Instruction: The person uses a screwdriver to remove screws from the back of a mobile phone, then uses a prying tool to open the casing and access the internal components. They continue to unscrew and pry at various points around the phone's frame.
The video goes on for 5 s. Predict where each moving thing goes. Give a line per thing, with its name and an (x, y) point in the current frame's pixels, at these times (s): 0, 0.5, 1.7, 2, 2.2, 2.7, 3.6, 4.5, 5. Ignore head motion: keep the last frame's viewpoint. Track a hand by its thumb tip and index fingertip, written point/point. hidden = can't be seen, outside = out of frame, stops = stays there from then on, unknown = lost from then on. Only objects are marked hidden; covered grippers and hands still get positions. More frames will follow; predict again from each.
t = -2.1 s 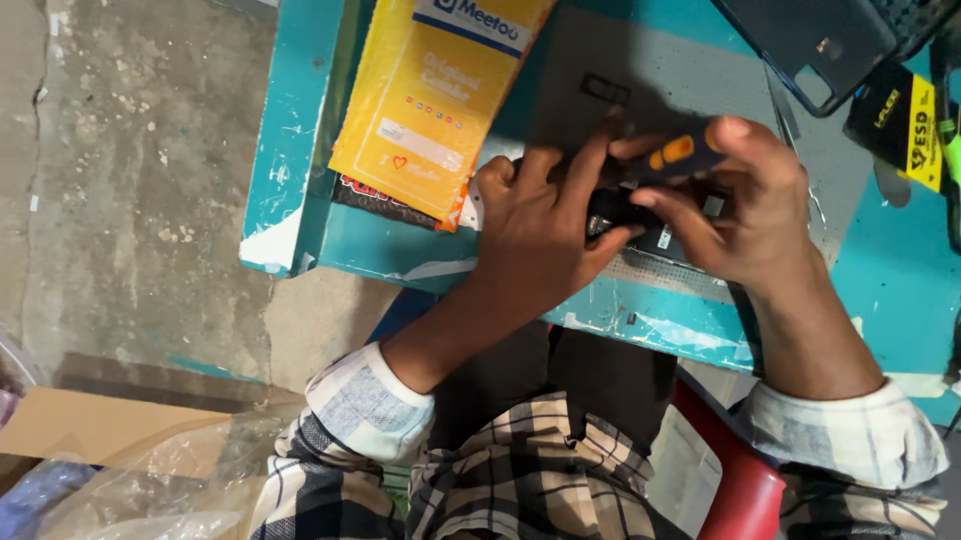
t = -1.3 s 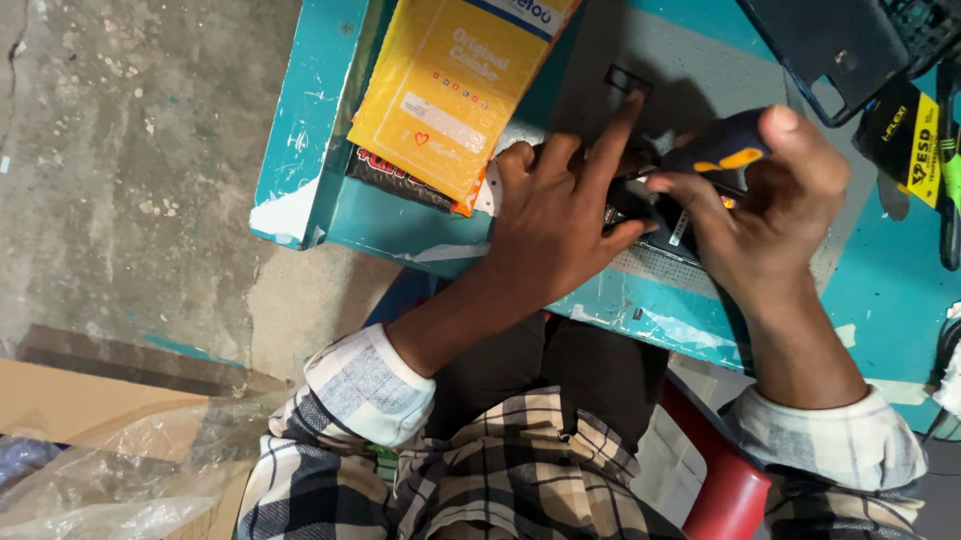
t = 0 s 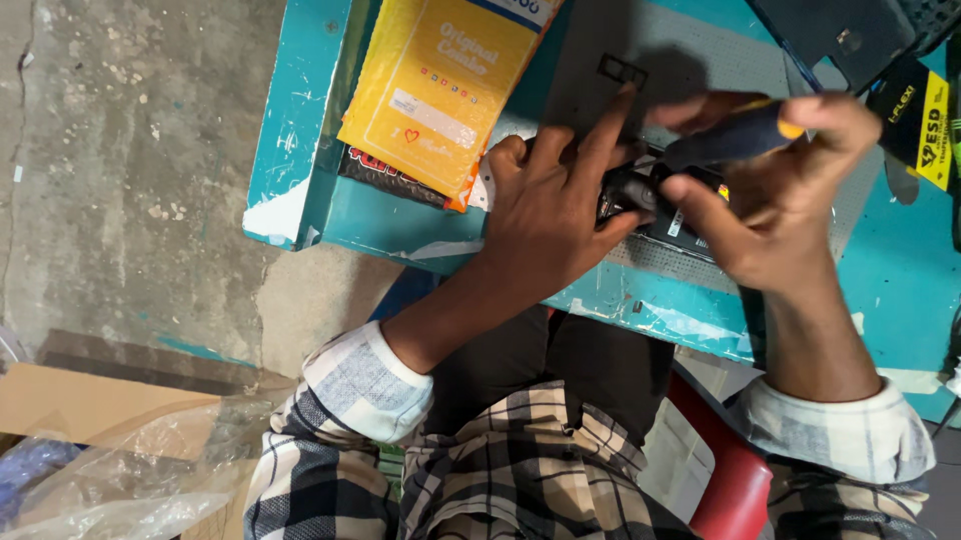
black and orange screwdriver: (718, 141) (708, 107) (685, 179) (670, 176) (701, 172) (882, 109) (945, 110) (946, 100) (861, 127)
left hand: (644, 222)/(623, 96) (632, 186)/(615, 74) (598, 205)/(642, 120) (607, 198)/(659, 122) (604, 190)/(653, 101) (607, 180)/(649, 115) (627, 173)/(732, 108) (618, 170)/(724, 111) (612, 172)/(714, 108)
right hand: (662, 184)/(760, 125) (652, 147)/(769, 66) (642, 210)/(729, 144) (642, 209)/(713, 145) (660, 195)/(754, 137) (786, 143)/outside (828, 124)/outside (829, 124)/outside (769, 153)/(945, 65)

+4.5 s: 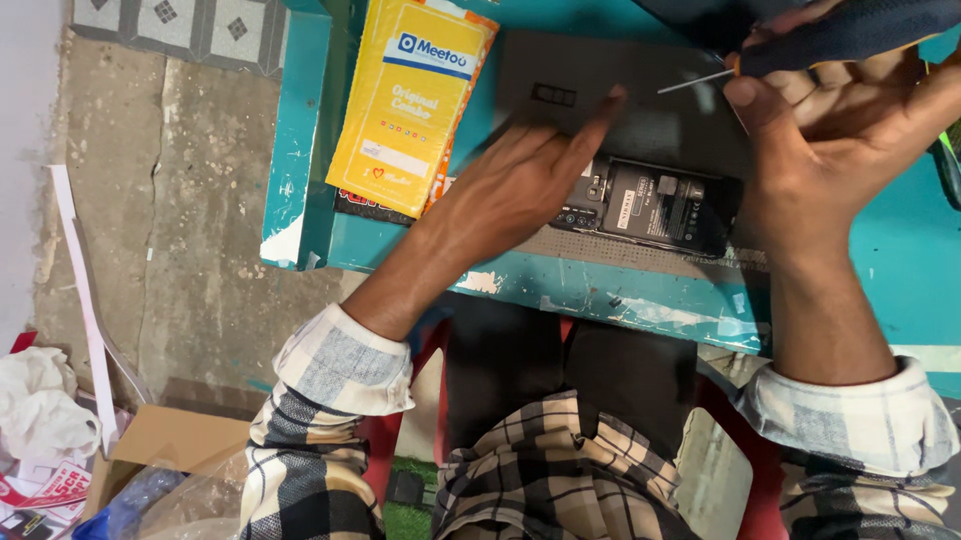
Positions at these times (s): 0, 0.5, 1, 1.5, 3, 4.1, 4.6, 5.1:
black and orange screwdriver: (826, 42) (732, 81) (604, 226) (598, 230) (712, 178) (791, 103) (733, 132) (732, 159)
left hand: (554, 166)/(613, 93) (550, 169)/(604, 93) (549, 172)/(589, 91) (560, 185)/(602, 118) (543, 189)/(538, 111) (569, 212)/(561, 170) (580, 224)/(581, 190) (583, 227)/(586, 185)
right hand: (743, 90)/(915, 36) (667, 123)/(777, 10) (604, 240)/(586, 203) (606, 240)/(588, 210) (658, 158)/(675, 142) (716, 129)/(814, 36) (670, 168)/(823, 51) (672, 189)/(803, 112)

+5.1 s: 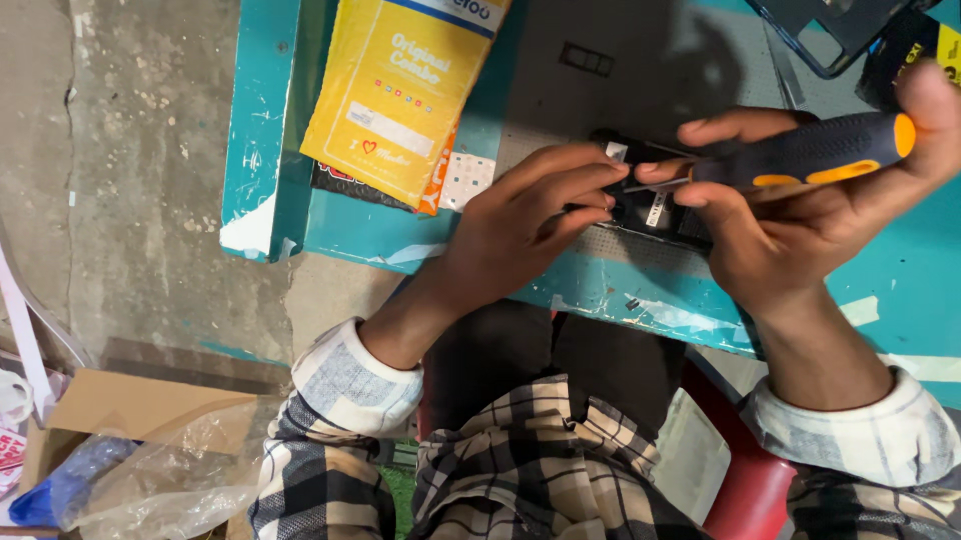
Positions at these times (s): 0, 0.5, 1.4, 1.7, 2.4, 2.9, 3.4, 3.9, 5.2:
black and orange screwdriver: (781, 159) (791, 152) (633, 108) (585, 134) (626, 159) (639, 149) (649, 138) (649, 138) (655, 125)
left hand: (599, 217)/(612, 175) (586, 210)/(595, 184) (953, 400)/outside (943, 334)/outside outside/(951, 273) outside (943, 304)/(949, 305) outside (929, 298)/(932, 298)
right hand: (698, 180)/(890, 120) (678, 183)/(911, 114) (622, 131)/(632, 114) (569, 140)/(557, 145) (599, 164)/(632, 190) (611, 187)/(646, 173) (613, 174)/(652, 160) (611, 176)/(632, 154) (605, 142)/(658, 140)

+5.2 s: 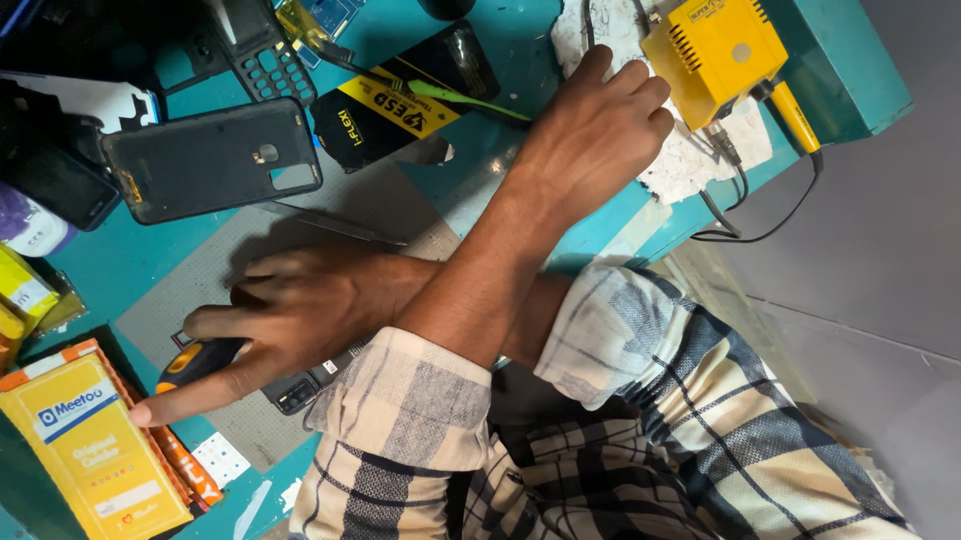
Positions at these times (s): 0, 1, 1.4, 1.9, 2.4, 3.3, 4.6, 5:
black and orange screwdriver: (197, 361) (197, 348) (203, 345) (197, 328) (292, 248) (347, 295) (316, 311) (322, 304)
left hand: (637, 130)/(643, 123) (663, 115)/(669, 104) (665, 104)/(666, 78) (555, 335)/(519, 330) (265, 413)/(244, 426) (283, 374)/(262, 377) (300, 369)/(300, 371) (310, 377)/(315, 375)
right hand: (211, 378)/(133, 433) (205, 358)/(116, 420) (218, 359)/(133, 412) (226, 307)/(171, 329) (268, 282)/(269, 239) (340, 336)/(323, 267) (335, 314)/(276, 314) (344, 316)/(290, 300)

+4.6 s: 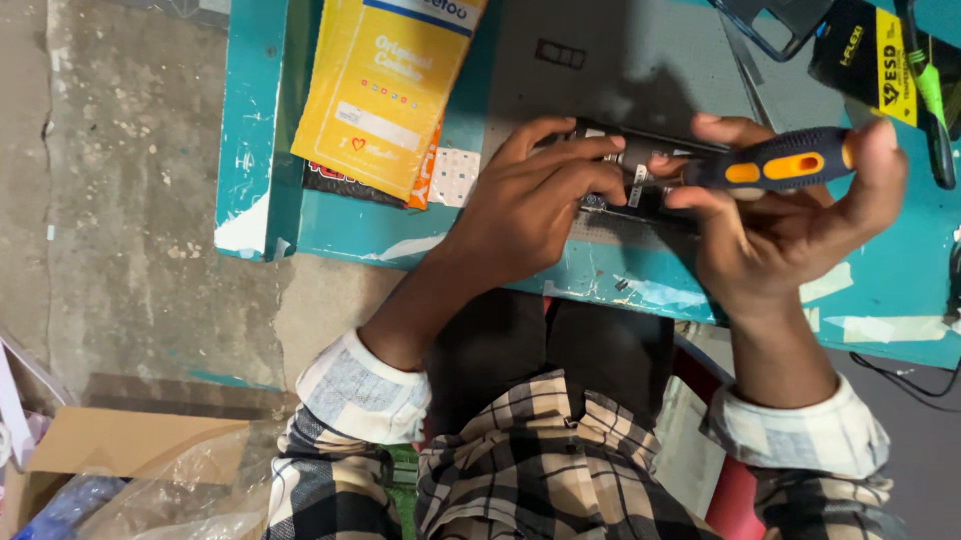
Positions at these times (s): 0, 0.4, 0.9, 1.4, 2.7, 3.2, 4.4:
black and orange screwdriver: (758, 166) (743, 164) (724, 171) (749, 92) (779, 51) (740, 72) (647, 135)
left hand: (581, 187)/(608, 190) (572, 200)/(598, 204) (564, 205)/(590, 203) (553, 190)/(587, 164) (561, 199)/(583, 154) (551, 202)/(581, 156) (528, 183)/(554, 156)
right hand: (675, 177)/(865, 144) (667, 186)/(832, 143) (658, 192)/(806, 154) (678, 120)/(856, 65) (706, 65)/outside (686, 95)/(819, 1) (605, 159)/(702, 98)

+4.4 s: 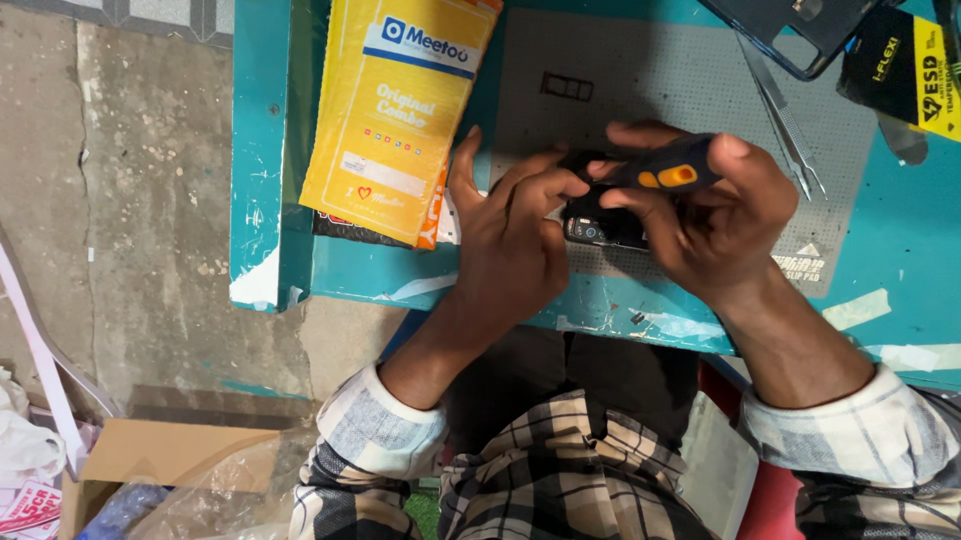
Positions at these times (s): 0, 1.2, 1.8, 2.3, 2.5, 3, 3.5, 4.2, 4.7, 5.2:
black and orange screwdriver: (661, 170) (645, 159) (645, 142) (637, 149) (623, 157) (620, 157) (626, 145) (614, 156) (611, 149) (619, 144)
left hand: (539, 212)/(564, 187) (553, 209)/(554, 150) (625, 242)/(557, 115) (625, 242)/(559, 118) (621, 242)/(557, 121) (618, 236)/(553, 125) (617, 236)/(553, 117) (615, 235)/(553, 116) (618, 234)/(551, 120) (611, 235)/(554, 124)
right hand: (618, 188)/(717, 140) (592, 204)/(672, 127) (614, 181)/(678, 107) (610, 196)/(652, 124) (598, 184)/(644, 131) (590, 182)/(637, 127) (584, 198)/(656, 116) (576, 193)/(646, 141) (594, 174)/(623, 106) (604, 166)/(627, 96)

